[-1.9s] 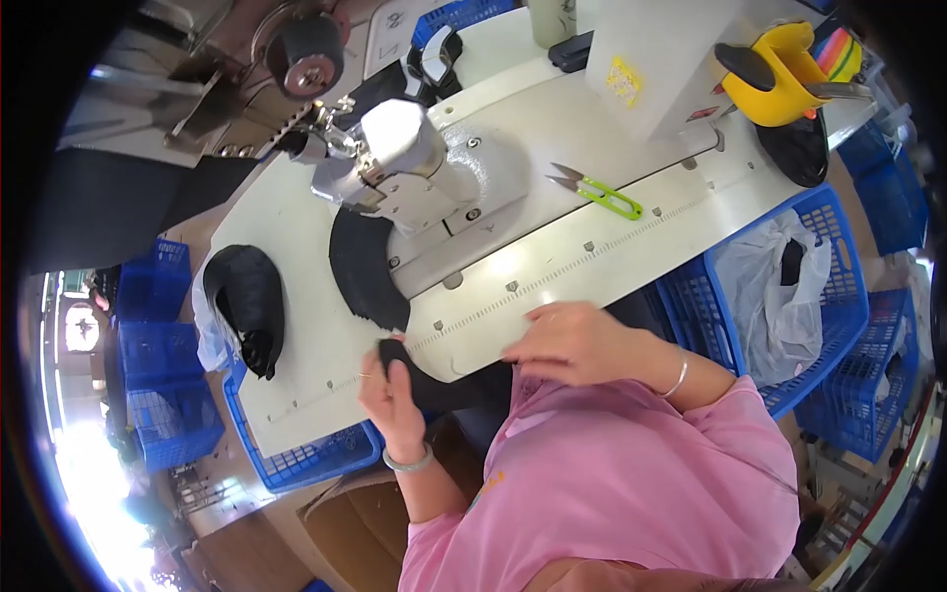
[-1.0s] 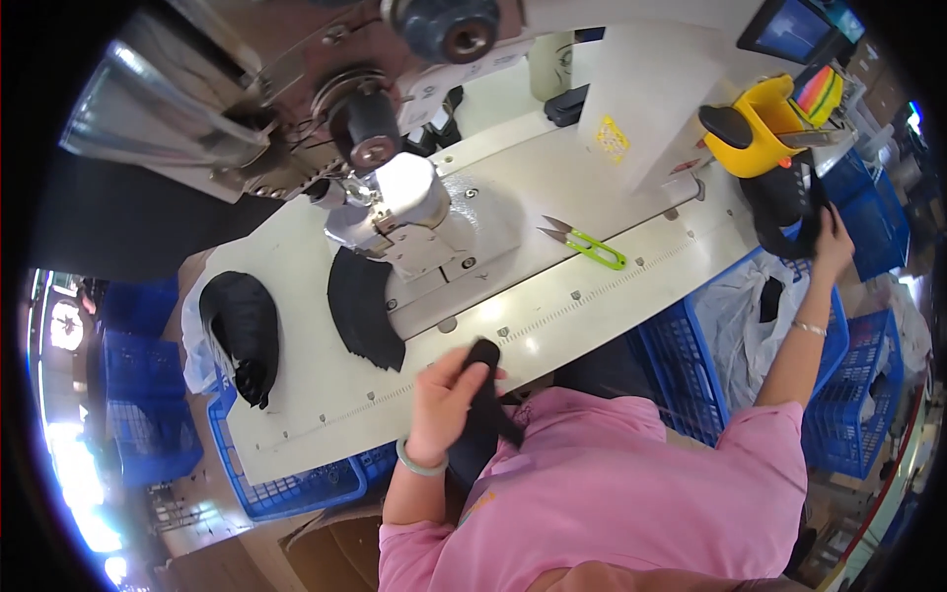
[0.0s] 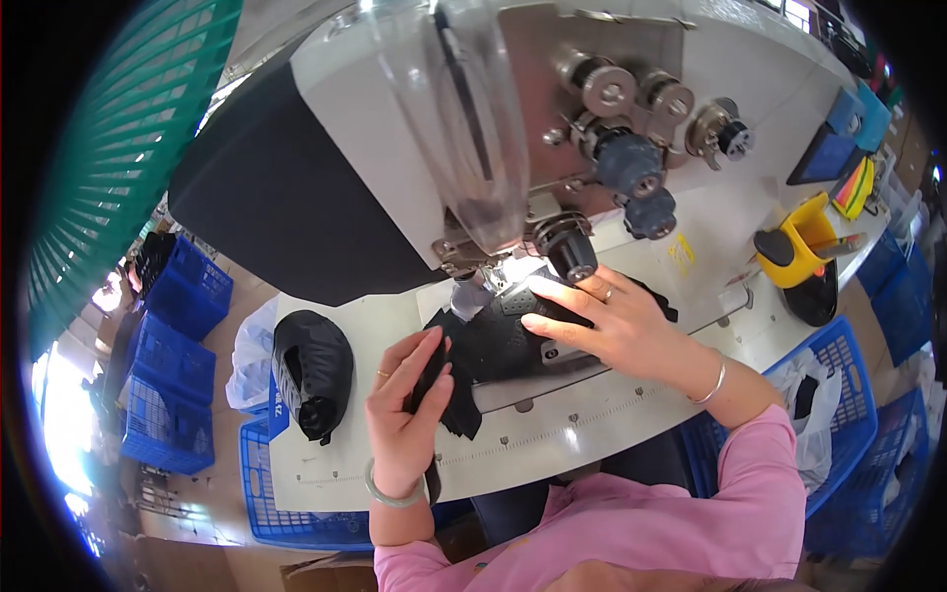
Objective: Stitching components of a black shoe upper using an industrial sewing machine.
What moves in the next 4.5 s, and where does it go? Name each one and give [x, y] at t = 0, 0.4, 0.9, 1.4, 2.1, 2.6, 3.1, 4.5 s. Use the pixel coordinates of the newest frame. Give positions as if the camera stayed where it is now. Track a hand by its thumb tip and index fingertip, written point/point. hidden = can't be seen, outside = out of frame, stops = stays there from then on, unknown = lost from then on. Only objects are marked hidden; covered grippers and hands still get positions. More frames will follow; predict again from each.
black fabric strip: [426, 385] [472, 458] [474, 458] [485, 449] [483, 455] [477, 452] [478, 454] [481, 439]
left hand: [445, 380]/[436, 332] [490, 355]/[499, 321] [494, 344]/[503, 317] [497, 337]/[504, 318] [490, 352]/[497, 322] [485, 354]/[497, 327] [485, 355]/[497, 328] [484, 340]/[492, 320]
right hand: [570, 334]/[529, 319] [572, 342]/[534, 326] [580, 338]/[538, 318] [593, 327]/[541, 313] [575, 335]/[544, 320] [572, 339]/[543, 322] [572, 337]/[545, 319] [568, 327]/[541, 315]

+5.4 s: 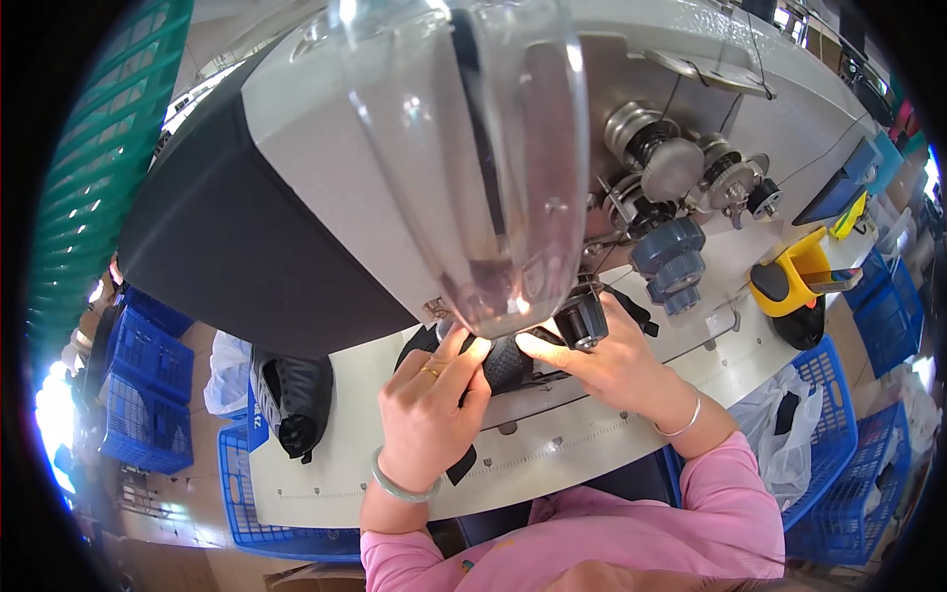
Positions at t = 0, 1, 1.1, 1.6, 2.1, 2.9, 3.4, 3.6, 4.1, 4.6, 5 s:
black shoe upper: [513, 366] [538, 457] [539, 451] [539, 451] [553, 449] stops
green thread snips: hidden [635, 371] [635, 371] [635, 371] [630, 300] [548, 324] [558, 343] [540, 351] [567, 329] [580, 338] [590, 331]
hinged metal bobbin cover: hidden [427, 340] [416, 345] [421, 362] [432, 364] stops
hinged metal bobbin cover: hidden [518, 317] [518, 317] [573, 301] [567, 311] stops
left hand: [468, 372]/[479, 343] [436, 363]/[411, 307] [425, 380]/[400, 320] [454, 372]/[429, 329] [531, 461]/[520, 430] [459, 391]/[442, 376] [460, 374]/[435, 347] [468, 368]/[440, 349] [468, 373]/[440, 351] [469, 388]/[447, 361] [477, 357]/[445, 318]
right hand: [569, 358]/[524, 341] [545, 441]/[526, 423] [557, 368]/[553, 336] [606, 295]/[592, 279] [643, 310]/[644, 300] [532, 319]/[540, 283] [545, 365]/[535, 305] [543, 364]/[519, 311] [525, 328]/[532, 314] [555, 334]/[549, 320] [556, 290]/[568, 283]

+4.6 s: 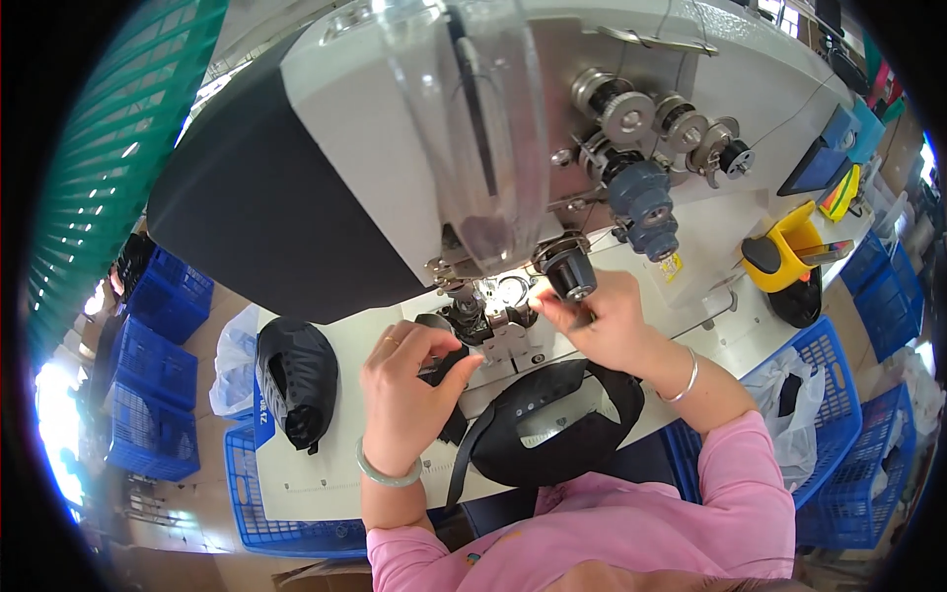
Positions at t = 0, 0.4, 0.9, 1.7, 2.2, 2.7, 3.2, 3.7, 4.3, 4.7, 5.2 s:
green thread snips: [579, 314] [589, 308] [599, 302] [601, 321] [567, 396] [564, 391] [590, 349] [572, 347] [588, 324] [599, 303] [551, 305]
hinged metal bobbin cover: [434, 334] [434, 334] [434, 334] [434, 334] [434, 334] [434, 334] [434, 334] [434, 334] [434, 334] [442, 327] [451, 318]
hinged metal bobbin cover: [566, 290] [566, 290] [566, 290] [566, 290] [566, 290] [566, 290] [566, 290] [566, 290] [566, 290] [575, 276] [517, 293]
small metal bobbin: hidden hidden hidden [442, 293] [515, 393] [519, 399] [517, 398] [516, 403] [451, 291] hidden hidden
left hand: [473, 368]/[450, 341] [479, 337]/[448, 299] [482, 337]/[452, 306] [431, 295]/[425, 279] [505, 381]/[496, 374] [524, 404]/[525, 368] [511, 398]/[525, 376] [501, 398]/[514, 381] [435, 301]/[426, 296] [461, 313]/[458, 299] [446, 283]/[440, 286]
right hand: [554, 313]/[548, 298] [553, 271]/[565, 265] [573, 297]/[574, 293] [570, 320]/[570, 312] [532, 408]/[530, 378] [531, 407]/[532, 381] [552, 363]/[554, 360] [532, 367]/[544, 361] [573, 332]/[592, 333] [582, 309]/[604, 309] [544, 315]/[546, 296]

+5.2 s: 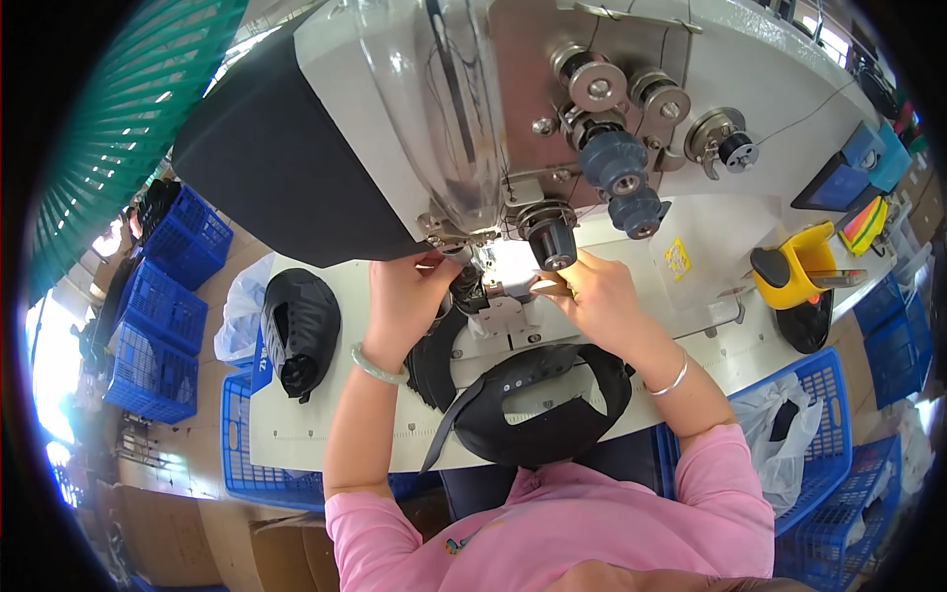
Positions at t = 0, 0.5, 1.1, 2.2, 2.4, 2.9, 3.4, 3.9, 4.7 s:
black fabric strip: [445, 429] [445, 429] [483, 395] [415, 405] [415, 398] [422, 393] [427, 398] [380, 452] [349, 456]
black shoe upper: [542, 406] [542, 406] [542, 406] [461, 338] [459, 334] [461, 329] [464, 331] [397, 347] [410, 335]
green thread snips: [552, 286] [590, 304] [621, 287] [601, 304] [602, 304] [602, 305] [600, 303] [534, 331] [529, 334]
left hand: [452, 251]/[447, 253] [441, 301]/[437, 269] [487, 466]/[485, 437] [443, 277]/[445, 271] [442, 277]/[441, 266] [440, 266]/[430, 252] [440, 269]/[434, 254] [384, 337]/[376, 302] [404, 295]/[375, 302]
right hand: [545, 295]/[549, 276] [579, 310]/[585, 302] [596, 288]/[607, 294] [586, 309]/[595, 307] [587, 308]/[596, 305] [587, 308]/[596, 307] [586, 308]/[594, 305] [511, 333]/[519, 308] [503, 342]/[527, 324]

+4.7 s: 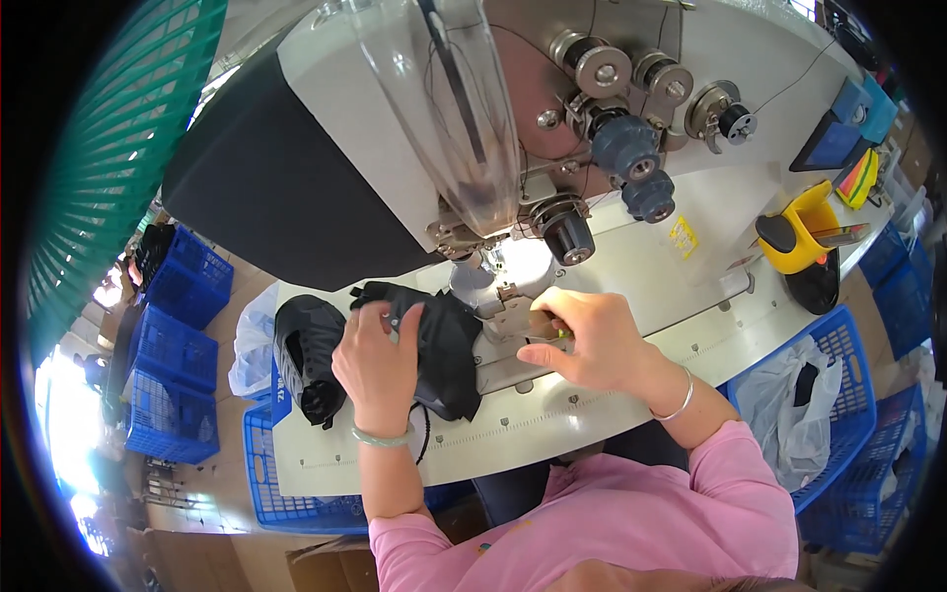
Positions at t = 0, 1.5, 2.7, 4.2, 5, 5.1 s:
black shoe upper: [426, 348] [389, 329] stops
green thread snips: [547, 332] [532, 302] [571, 313] [584, 275] [586, 309] [579, 314]
left hand: [416, 308]/[387, 319] [460, 282]/[456, 272] [514, 314]/[512, 314] [455, 280]/[451, 275] [521, 304]/[520, 295] [534, 311]/[530, 300]
right hand: [522, 343]/[543, 321] [485, 282]/[491, 277] [563, 329]/[575, 308] [546, 287]/[576, 270] [554, 311]/[529, 292] [553, 307]/[519, 289]

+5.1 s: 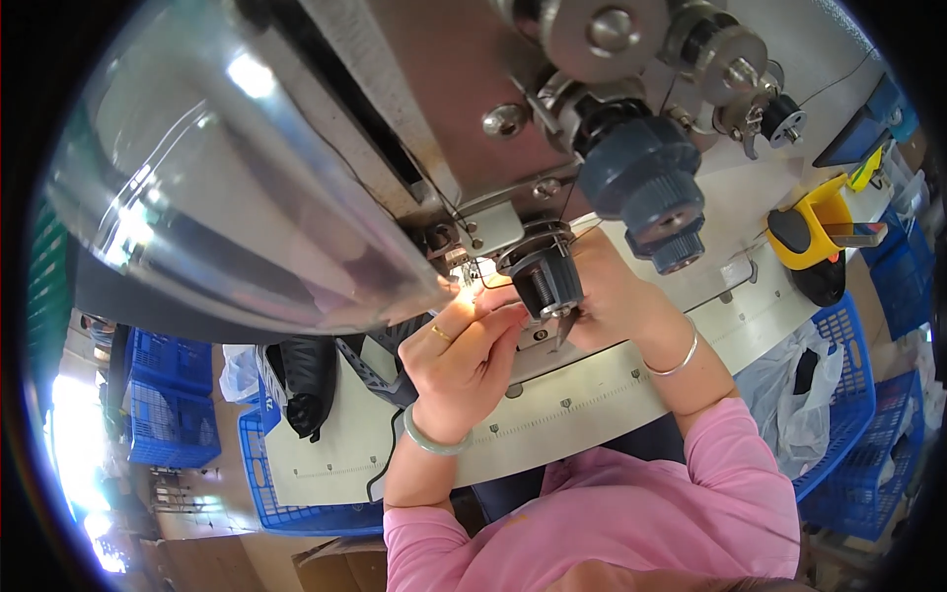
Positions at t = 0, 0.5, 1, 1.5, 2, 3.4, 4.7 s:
green thread snips: [568, 324] [535, 288] [534, 284] [532, 280] [529, 276] [535, 274] [546, 298]
left hand: [517, 321]/[512, 311] [454, 308]/[455, 286] [463, 292]/[456, 284] [465, 287]/[459, 272] [469, 287]/[461, 267] [466, 288]/[459, 266] [458, 362]/[454, 360]
right hand: [538, 314]/[498, 302] [513, 277]/[512, 261] [511, 287]/[512, 273] [505, 284]/[509, 265] [494, 277]/[504, 262] [499, 281]/[511, 262] [536, 311]/[538, 284]

